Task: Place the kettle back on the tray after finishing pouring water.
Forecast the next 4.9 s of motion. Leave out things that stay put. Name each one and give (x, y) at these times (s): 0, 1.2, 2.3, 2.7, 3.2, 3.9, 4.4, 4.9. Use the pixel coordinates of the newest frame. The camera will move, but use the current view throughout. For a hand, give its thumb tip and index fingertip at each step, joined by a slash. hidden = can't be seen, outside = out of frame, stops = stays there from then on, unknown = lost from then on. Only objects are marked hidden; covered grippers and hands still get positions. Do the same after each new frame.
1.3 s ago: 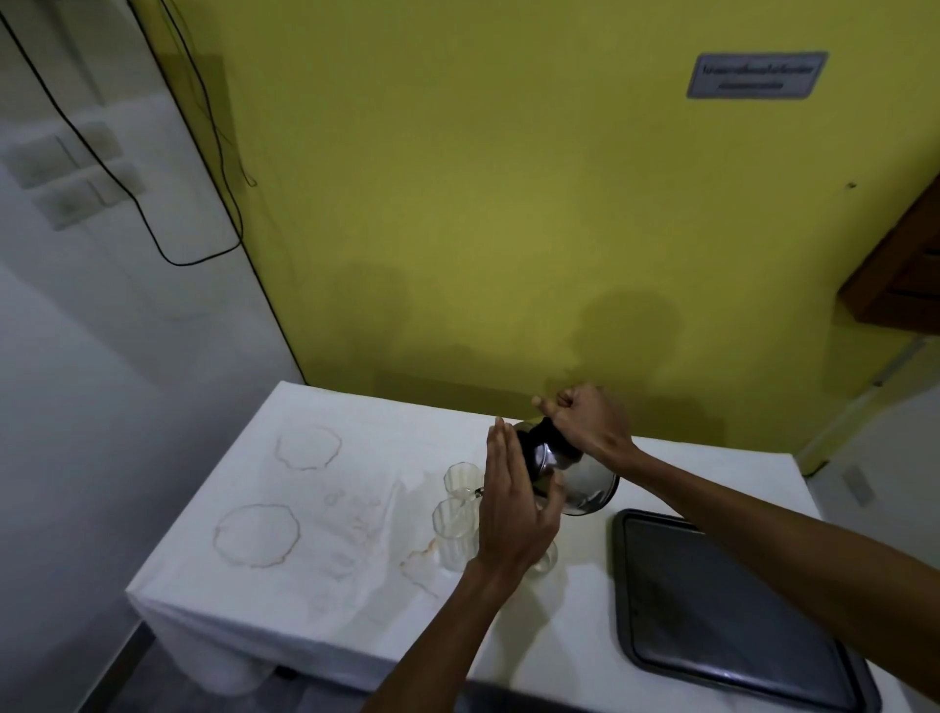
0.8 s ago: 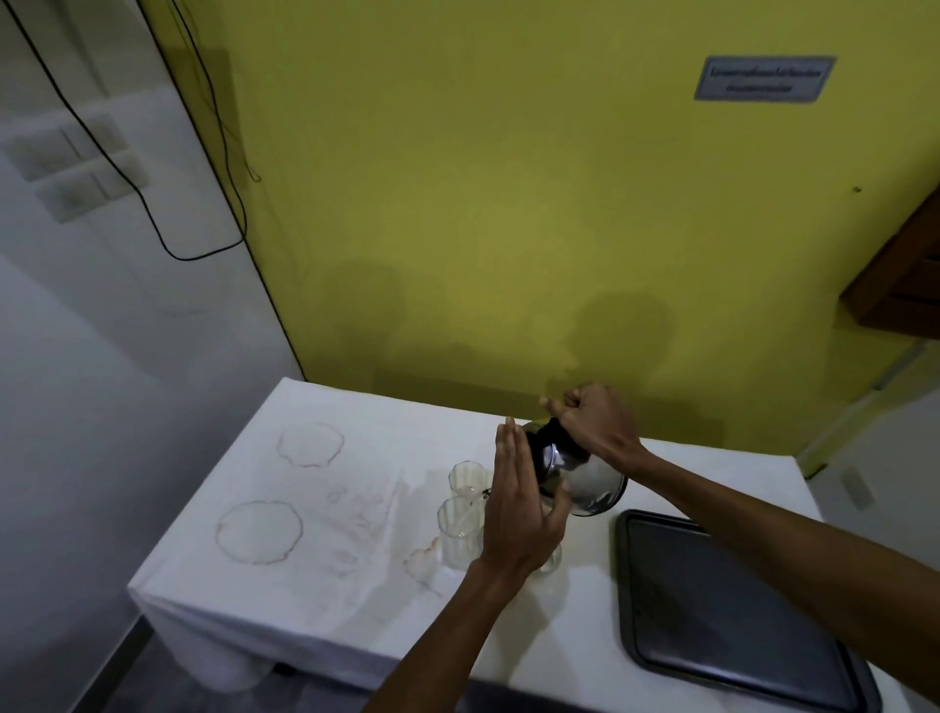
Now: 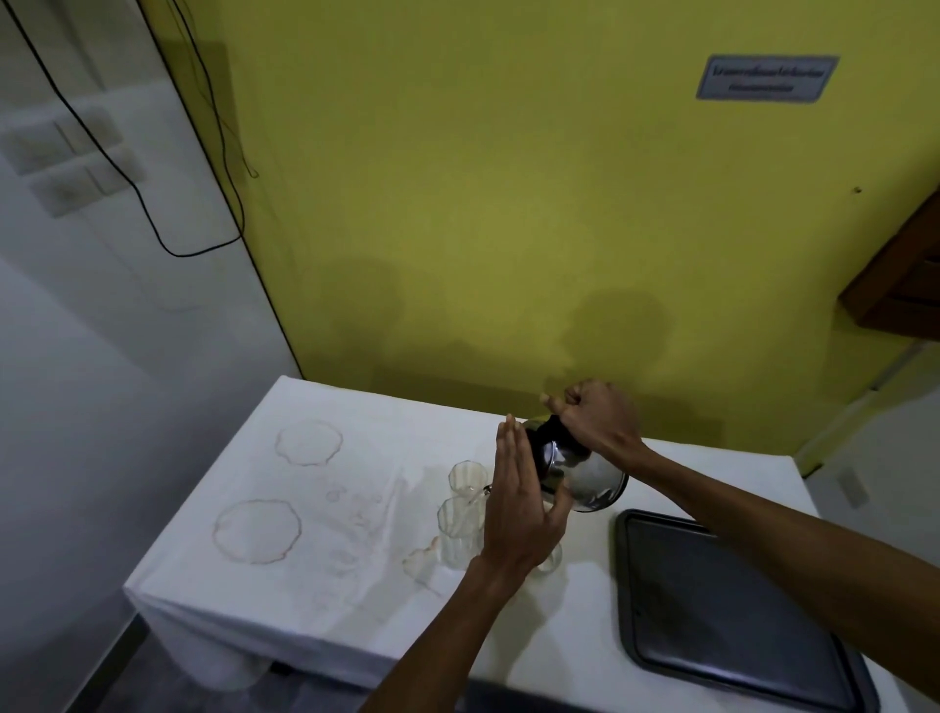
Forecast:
steel gooseneck kettle with black handle: (574, 468) (566, 457) (557, 451) (554, 449) (551, 451) (544, 452) stops
left hand: (562, 477)/(519, 424) (549, 469)/(507, 419) (541, 466)/(494, 420) (538, 468)/(491, 422) (551, 471)/(490, 428) (554, 477)/(488, 438) (555, 473)/(491, 436) (551, 467)/(490, 432)
right hand: (546, 396)/(583, 420) (532, 392)/(570, 412) (518, 389)/(556, 407) (513, 389)/(549, 407) (513, 393)/(550, 409) stops

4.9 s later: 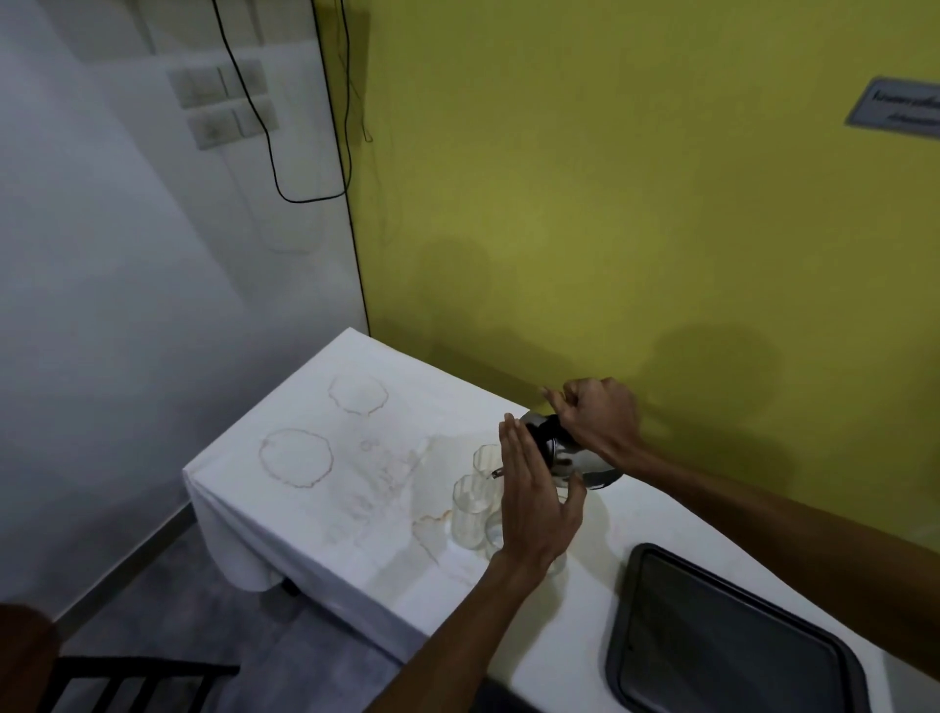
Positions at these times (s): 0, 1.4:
steel gooseneck kettle with black handle: (570, 448) (779, 662)
left hand: (572, 470)/(520, 420) (792, 651)/(818, 629)
right hand: (546, 389)/(586, 418) (800, 665)/(770, 662)

